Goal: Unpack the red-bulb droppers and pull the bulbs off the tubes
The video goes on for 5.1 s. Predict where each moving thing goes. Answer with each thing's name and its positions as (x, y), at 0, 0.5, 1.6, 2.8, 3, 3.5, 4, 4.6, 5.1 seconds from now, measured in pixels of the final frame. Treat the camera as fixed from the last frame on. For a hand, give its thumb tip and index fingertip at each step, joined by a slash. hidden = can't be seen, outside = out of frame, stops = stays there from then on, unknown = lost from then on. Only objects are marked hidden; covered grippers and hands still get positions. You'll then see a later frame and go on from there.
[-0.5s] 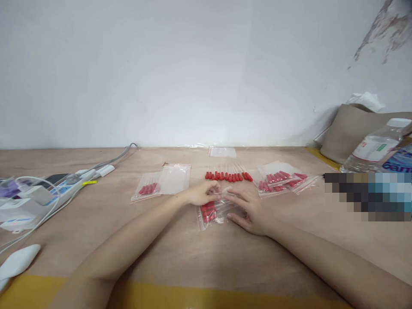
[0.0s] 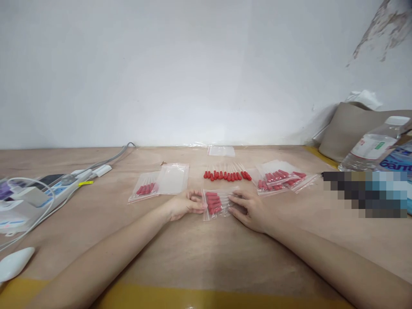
bunch of red-bulb droppers: (217, 207) (217, 206) (222, 210) (222, 206) (222, 204) (221, 202) (217, 203) (204, 190) (186, 165)
left hand: (210, 207)/(206, 197) (215, 205)/(211, 200) (213, 205)/(215, 199) (208, 200)/(213, 199) (213, 202)/(217, 198) (217, 205)/(217, 202) (218, 208)/(222, 204) (204, 195)/(206, 191) (188, 168)/(190, 163)
right hand: (232, 210)/(227, 198) (226, 206)/(219, 198) (218, 197)/(215, 201) (235, 212)/(235, 207) (234, 209)/(233, 205) (233, 205)/(232, 201) (234, 205)/(231, 200) (236, 206)/(231, 198) (237, 207)/(231, 199)

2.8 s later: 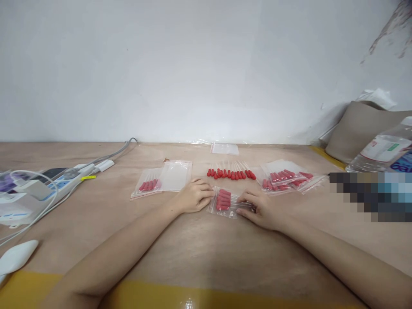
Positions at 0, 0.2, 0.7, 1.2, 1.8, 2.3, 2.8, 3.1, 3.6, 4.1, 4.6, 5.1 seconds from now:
bunch of red-bulb droppers: (226, 204) (226, 203) (226, 200) (222, 201) (208, 188) (189, 162) (202, 171) stops
pair of red-bulb droppers: (227, 194) (227, 193) (226, 191) (226, 191) (225, 189) (224, 191) (224, 190) (224, 190) (225, 191) (223, 195) (211, 192) (175, 151)
left hand: (212, 198)/(217, 197) (216, 200)/(221, 196) (221, 203)/(221, 200) (222, 206)/(226, 202) (208, 193)/(210, 188) (191, 165)/(193, 160) (209, 179)/(206, 164) (209, 180)/(203, 167) (207, 186)/(208, 188) (220, 202)/(223, 193) (211, 194)/(208, 189) (174, 153)/(171, 151)
right hand: (240, 211)/(239, 205) (239, 208)/(237, 203) (238, 203)/(236, 200) (238, 204)/(235, 199) (240, 205)/(235, 196) (241, 206)/(235, 197) (241, 206)/(235, 198) (241, 206)/(235, 198) (242, 207)/(235, 199) (243, 208)/(236, 204) (243, 208)/(235, 195) (243, 207)/(235, 197)

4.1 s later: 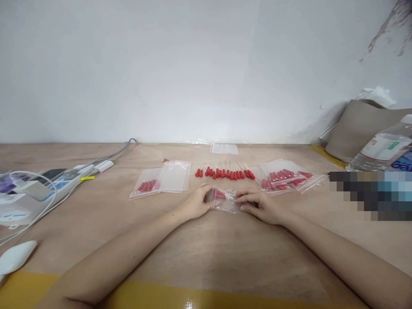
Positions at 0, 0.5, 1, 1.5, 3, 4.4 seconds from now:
clear zip bag: (227, 200) (225, 202) (224, 201) (225, 200) (216, 199) (163, 177)
clear zip bag: (147, 183) (147, 183) (147, 183) (147, 183) (147, 183) (193, 191)
pair of red-bulb droppers: (221, 195) (209, 192) (173, 152) (194, 170) stops
bunch of red-bulb droppers: (145, 185) (145, 185) (145, 185) (145, 185) (145, 185) (186, 200)
pair of red-bulb droppers: (153, 183) (153, 183) (153, 183) (153, 183) (153, 183) (185, 193)
left hand: (219, 202)/(221, 193) (209, 194)/(207, 189) (172, 154)/(169, 152) (198, 179)/(198, 168) (198, 192)/(198, 176) (194, 175)/(195, 178)
right hand: (241, 208)/(234, 204) (241, 207)/(233, 195) (241, 207)/(234, 197) (241, 207)/(235, 199) (238, 212)/(233, 197) (240, 208)/(236, 186)

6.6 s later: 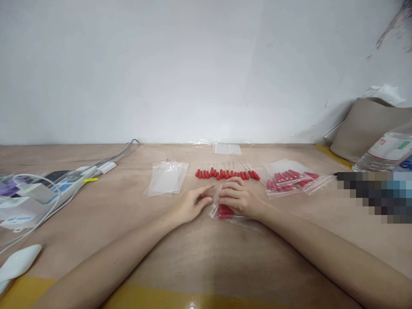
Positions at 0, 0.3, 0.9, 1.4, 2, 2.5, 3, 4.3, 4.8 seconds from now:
bunch of red-bulb droppers: (227, 213) (228, 216) (229, 215) (229, 212) (229, 209) (228, 210) (228, 212) (197, 164) (203, 170)
pair of red-bulb droppers: (225, 207) (226, 210) (228, 208) (228, 201) (228, 198) (227, 199) (228, 202) (226, 199) (226, 198)
left hand: (214, 202)/(217, 189) (217, 205)/(224, 201) (213, 206)/(216, 210) (215, 203)/(220, 203) (224, 217)/(227, 205) (226, 220)/(221, 209) (226, 222)/(224, 213) (193, 167)/(200, 164) (202, 179)/(200, 169)
right hand: (222, 200)/(219, 204) (223, 203)/(221, 206) (225, 201)/(223, 205) (242, 216)/(243, 210) (242, 208)/(241, 205) (241, 209)/(240, 205) (241, 212)/(244, 209) (241, 212)/(241, 204) (241, 211)/(240, 204)

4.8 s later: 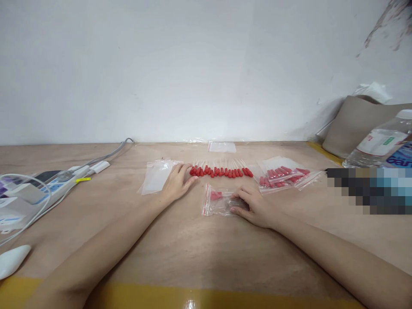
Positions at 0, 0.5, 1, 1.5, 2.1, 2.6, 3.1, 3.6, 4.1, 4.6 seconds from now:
clear zip bag: (222, 202) (221, 203) (222, 204) (222, 204) (221, 203) (220, 203) (223, 203) (223, 203) (199, 180) (158, 171)
clear zip bag: (279, 170) (279, 170) (279, 170) (279, 170) (279, 170) (279, 170) (279, 170) (279, 170) (276, 168) (233, 187)
pair of red-bulb droppers: (219, 196) (218, 196) (216, 198) (202, 191) (183, 164) (188, 170) stops
bunch of red-bulb droppers: (279, 172) (279, 172) (279, 172) (279, 172) (279, 172) (279, 172) (279, 172) (279, 172) (273, 171) (244, 180)
left hand: (196, 177)/(194, 167) (216, 200)/(218, 195) (214, 201)/(213, 198) (198, 194)/(202, 188) (184, 166)/(188, 161) (189, 177)/(189, 165) (221, 211)/(228, 192) (217, 194)/(214, 187) (192, 181)/(187, 182) (153, 172)/(148, 161)
right hand: (233, 208)/(233, 201) (233, 212)/(227, 194) (232, 214)/(224, 196) (233, 215)/(224, 195) (233, 214)/(226, 196) (233, 215)/(227, 197) (230, 215)/(222, 192) (243, 193)/(234, 187) (286, 171)/(283, 175) (252, 167)/(255, 174)

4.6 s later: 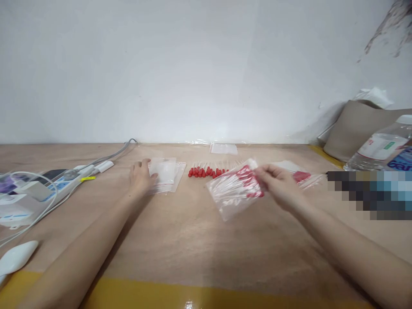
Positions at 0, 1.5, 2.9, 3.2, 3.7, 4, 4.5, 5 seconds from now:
clear zip bag: (236, 188) (207, 214) (205, 213) (208, 210) stops
bunch of red-bulb droppers: (247, 181) (213, 210) (210, 209) (211, 204) (212, 205) (212, 205) (213, 205) (216, 205)
left hand: (156, 173)/(151, 161) (218, 200)/(222, 204) (215, 199)/(221, 198) (204, 208)/(207, 199) (206, 216)/(211, 201) stops
right hand: (254, 169)/(256, 176) (225, 209)/(222, 205) (230, 214)/(223, 214) (225, 206)/(221, 207) (218, 212)/(217, 200) (217, 211)/(215, 204) (216, 207)/(214, 205) (217, 211)/(216, 208)

